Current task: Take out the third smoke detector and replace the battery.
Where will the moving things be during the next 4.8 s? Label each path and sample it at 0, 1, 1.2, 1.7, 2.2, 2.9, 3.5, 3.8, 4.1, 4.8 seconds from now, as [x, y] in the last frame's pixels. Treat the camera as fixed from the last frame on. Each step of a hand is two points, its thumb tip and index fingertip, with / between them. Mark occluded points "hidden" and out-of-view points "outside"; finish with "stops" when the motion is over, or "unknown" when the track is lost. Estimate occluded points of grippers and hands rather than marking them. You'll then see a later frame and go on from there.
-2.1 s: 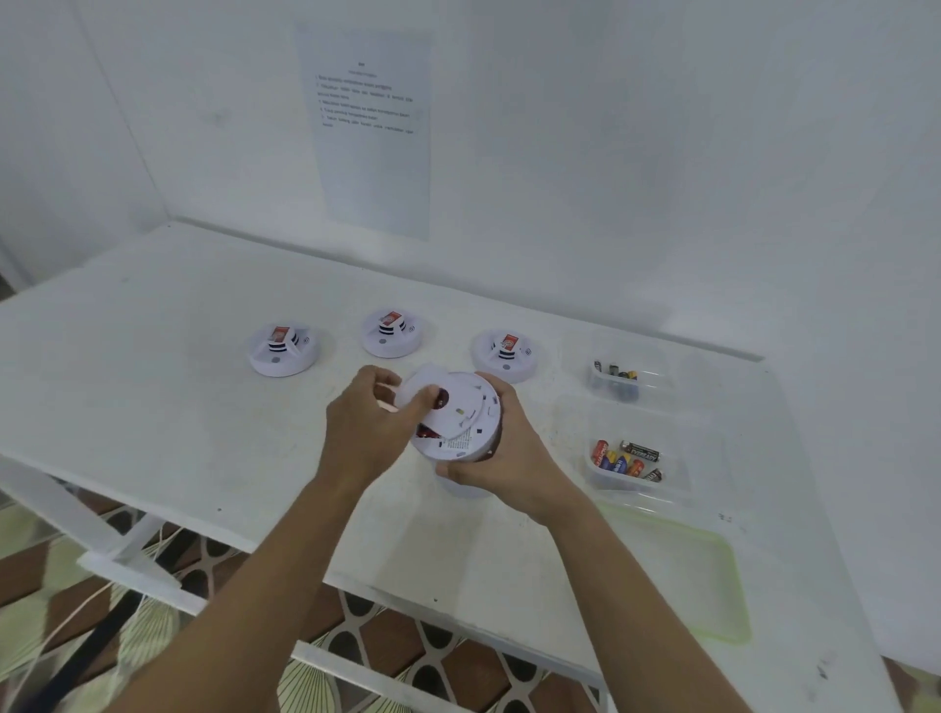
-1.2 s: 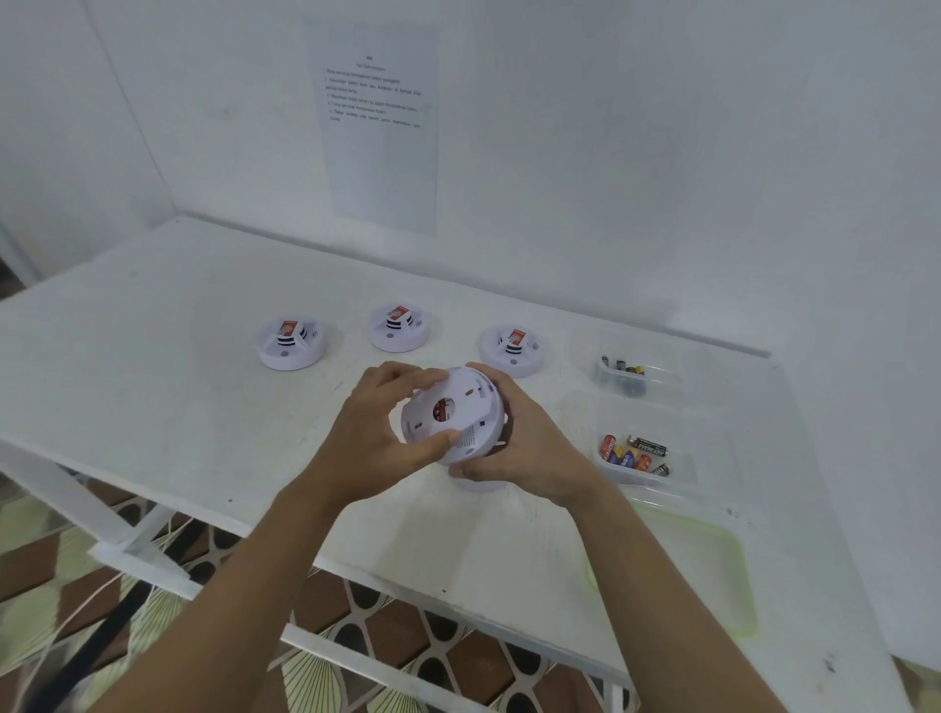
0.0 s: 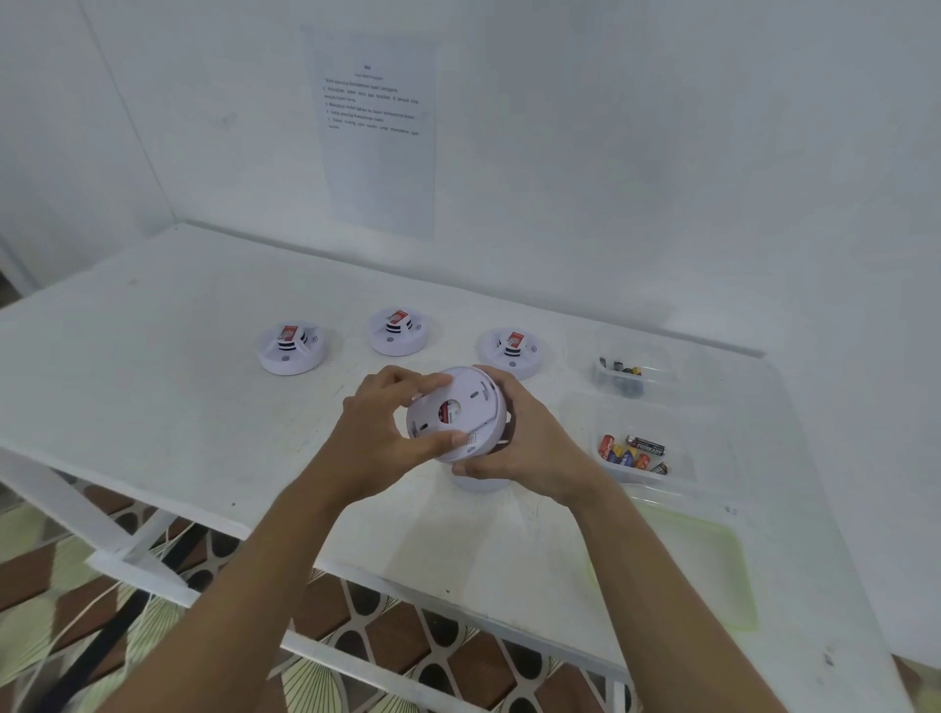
white round smoke detector: [463, 415] [472, 414] [474, 417] [458, 415] [404, 402] [366, 401] [334, 410] [325, 414] [331, 414] [364, 395]
left hand: [463, 439]/[455, 378] [466, 435]/[470, 374] [463, 443]/[474, 382] [428, 449]/[431, 400] [360, 381]/[370, 346] [380, 434]/[337, 353] [342, 449]/[310, 360] [329, 452]/[299, 364] [328, 447]/[306, 365] [340, 408]/[340, 353]
right hand: [457, 467]/[467, 376] [474, 465]/[469, 373] [478, 471]/[467, 378] [453, 427]/[451, 398] [432, 394]/[428, 357] [397, 395]/[400, 358] [363, 405]/[370, 366] [351, 408]/[360, 366] [361, 406]/[364, 370] [395, 383]/[389, 351]

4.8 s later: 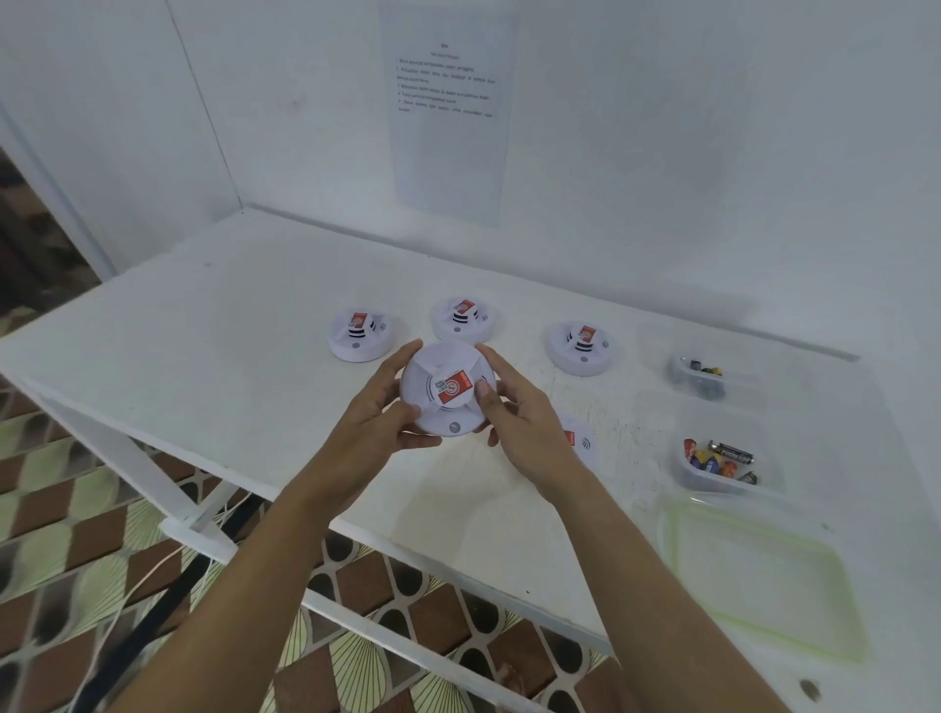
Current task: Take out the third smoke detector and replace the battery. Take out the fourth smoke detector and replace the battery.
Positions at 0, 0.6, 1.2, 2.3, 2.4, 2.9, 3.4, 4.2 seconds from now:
white round smoke detector: [448, 388] [454, 364] [452, 354] [443, 365] [442, 366] [436, 379] [432, 406] [428, 402]
left hand: [425, 401]/[426, 345] [424, 375]/[432, 320] [420, 364]/[428, 310] [418, 356]/[416, 324] [415, 357]/[415, 326] [404, 369]/[405, 343] [400, 389]/[406, 388] [357, 391]/[332, 388]
right hand: [479, 378]/[471, 344] [482, 363]/[480, 324] [479, 355]/[478, 311] [471, 367]/[469, 324] [470, 369]/[468, 326] [462, 387]/[460, 347] [457, 401]/[466, 408] [445, 331]/[449, 296]

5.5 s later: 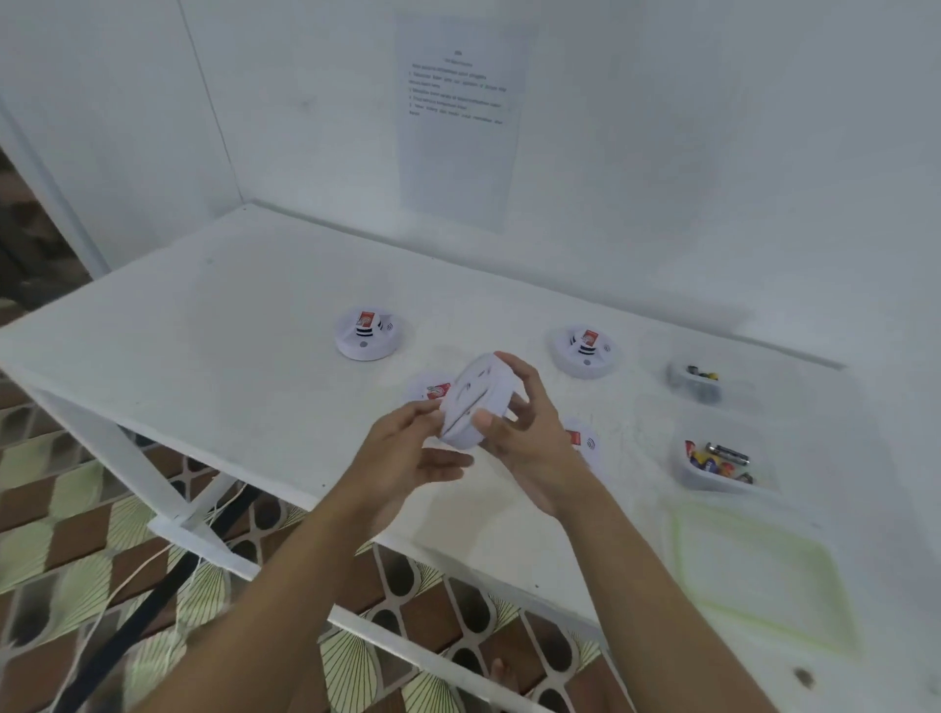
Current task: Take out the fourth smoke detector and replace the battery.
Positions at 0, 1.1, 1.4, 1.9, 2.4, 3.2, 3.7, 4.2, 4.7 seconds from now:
white round smoke detector: [476, 400] [587, 493] [608, 483] [650, 481] [667, 491] [774, 509] [820, 534] [844, 512] [937, 491]
white mounting plate: [466, 395] [563, 478] [567, 461] [473, 479] stops
black AA battery: hidden hidden hidden [633, 473] [633, 479] [689, 489] [733, 514] [775, 487] [788, 437]
blue and yellow AA battery: hidden hidden hidden [645, 475] [648, 483] [671, 487] [716, 511] [751, 508] [850, 471]
left hand: [437, 411]/[458, 406] [563, 518]/[556, 451] [573, 504]/[551, 446] [489, 514]/[456, 465] [581, 473]/[587, 457] [682, 483]/[681, 451] [701, 489]/[733, 484] [781, 483]/[760, 477] [795, 442]/[787, 429]
right hand: [467, 420]/[485, 362] [569, 544]/[562, 434] [585, 533]/[581, 428] [621, 533]/[621, 432] [612, 546]/[624, 436] [712, 491]/[737, 465] [776, 481]/[760, 464] [814, 468]/[798, 453] [930, 460]/[918, 447]

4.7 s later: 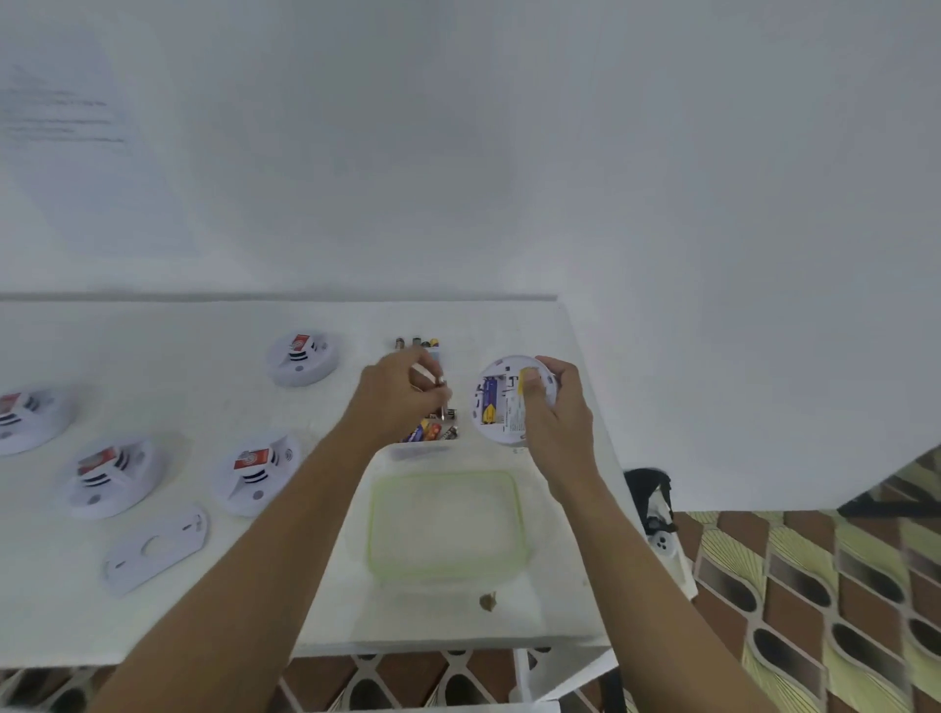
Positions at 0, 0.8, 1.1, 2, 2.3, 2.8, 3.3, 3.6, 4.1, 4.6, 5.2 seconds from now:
white round smoke detector: [513, 400] [549, 401] [553, 414] [577, 422] [559, 413] [543, 386] [526, 356] [509, 352] [494, 332] [505, 327] [499, 317]
black AA battery: [440, 387] hidden hidden hidden hidden hidden [459, 431] stops
blue and yellow AA battery: [490, 400] [525, 402] [534, 417] [551, 436] [527, 417] [476, 418] [477, 427] stops
blue and yellow AA battery: hidden hidden hidden hidden hidden hidden [440, 339] [444, 334] [451, 327] [457, 320] [485, 309]
left hand: [448, 389]/[439, 380] [517, 425]/[532, 406] [536, 437]/[541, 423] [570, 468]/[561, 441] [509, 413]/[519, 397] [467, 409]/[475, 413] [465, 406]/[481, 396] [452, 342]/[460, 341] [446, 347]/[426, 339] [458, 311]/[460, 306] [491, 300]/[487, 294]
right hand: [535, 370]/[534, 360] [569, 371]/[566, 362] [573, 381]/[570, 372] [597, 387]/[583, 381] [582, 377]/[567, 372] [561, 358]/[553, 350] [543, 329]/[537, 324] [524, 324]/[520, 319] [510, 304]/[505, 300] [522, 301]/[519, 297] [516, 291]/[514, 287]

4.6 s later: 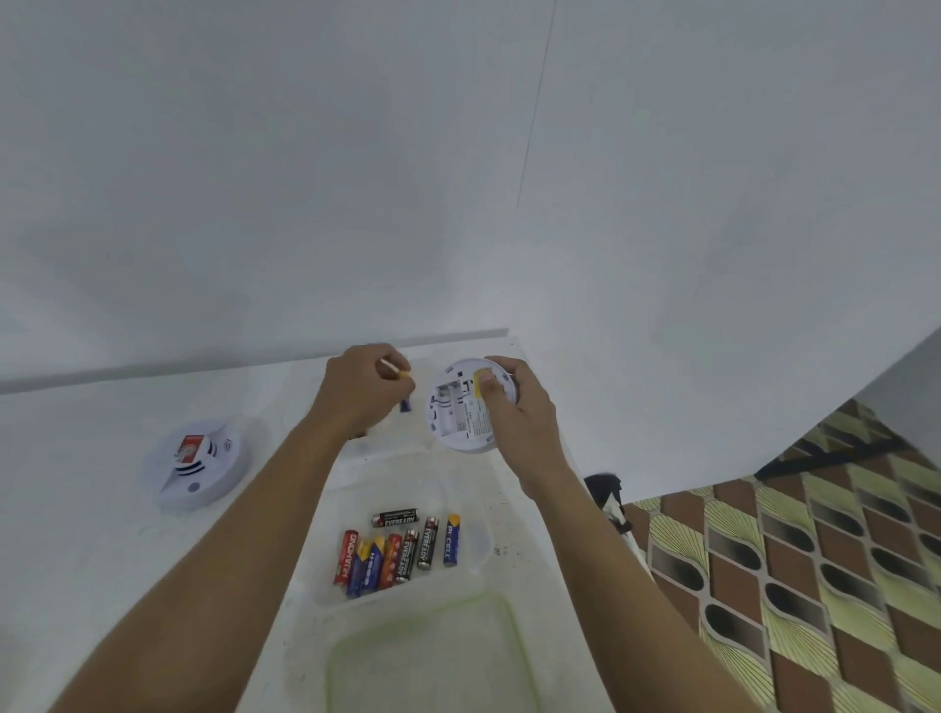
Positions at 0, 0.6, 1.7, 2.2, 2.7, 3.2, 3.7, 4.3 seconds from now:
white round smoke detector: [469, 404] [460, 392] [481, 411] [488, 416] [510, 410] [513, 429] [519, 468] [416, 593]
blue and yellow AA battery: [404, 393] [443, 387] [467, 410] [474, 416] [495, 406] [494, 428] [499, 470] [389, 595]
green AA battery: hidden hidden hidden [421, 372] [475, 421] [484, 431] [488, 474] [371, 607]
left hand: [404, 382]/[406, 374] [449, 376]/[442, 365] [380, 432]/[355, 420] [424, 363]/[419, 355] [476, 432]/[461, 424] [498, 453]/[503, 438] [496, 479]/[497, 444] [354, 603]/[368, 570]
right hand: [487, 371]/[482, 364] [478, 359]/[474, 352] [504, 377]/[498, 367] [514, 384]/[507, 373] [537, 381]/[534, 369] [533, 395]/[526, 383] [540, 429]/[527, 417] [427, 699]/[416, 526]

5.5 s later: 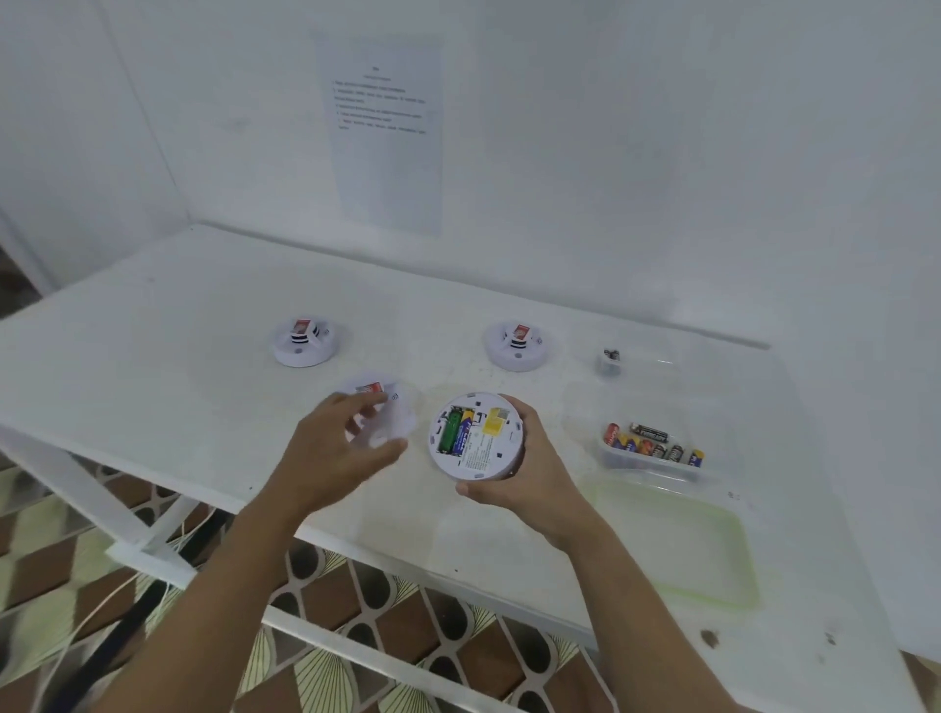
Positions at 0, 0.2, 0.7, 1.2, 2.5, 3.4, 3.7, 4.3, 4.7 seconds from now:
white round smoke detector: [476, 437] [461, 436] [454, 421] [447, 418] [457, 412] [462, 415] [454, 416] [450, 408] [432, 399]
white mounting plate: [385, 419] [398, 403] [438, 417] [438, 409] [448, 407] [457, 409] [447, 409] [452, 397] [431, 382]
left hand: [409, 443]/[390, 393] [410, 402]/[403, 364] [454, 441]/[463, 368] [448, 431]/[455, 376] [443, 428]/[459, 376] [434, 435]/[440, 377] [435, 439]/[442, 378] [398, 408]/[429, 386] [402, 418]/[402, 388]
right hand: [463, 495]/[488, 410] [452, 492]/[471, 405] [443, 475]/[456, 387] [436, 471]/[450, 380] [459, 464]/[451, 374] [465, 474]/[457, 382] [451, 471]/[451, 379] [444, 454]/[446, 381] [461, 379]/[457, 358]

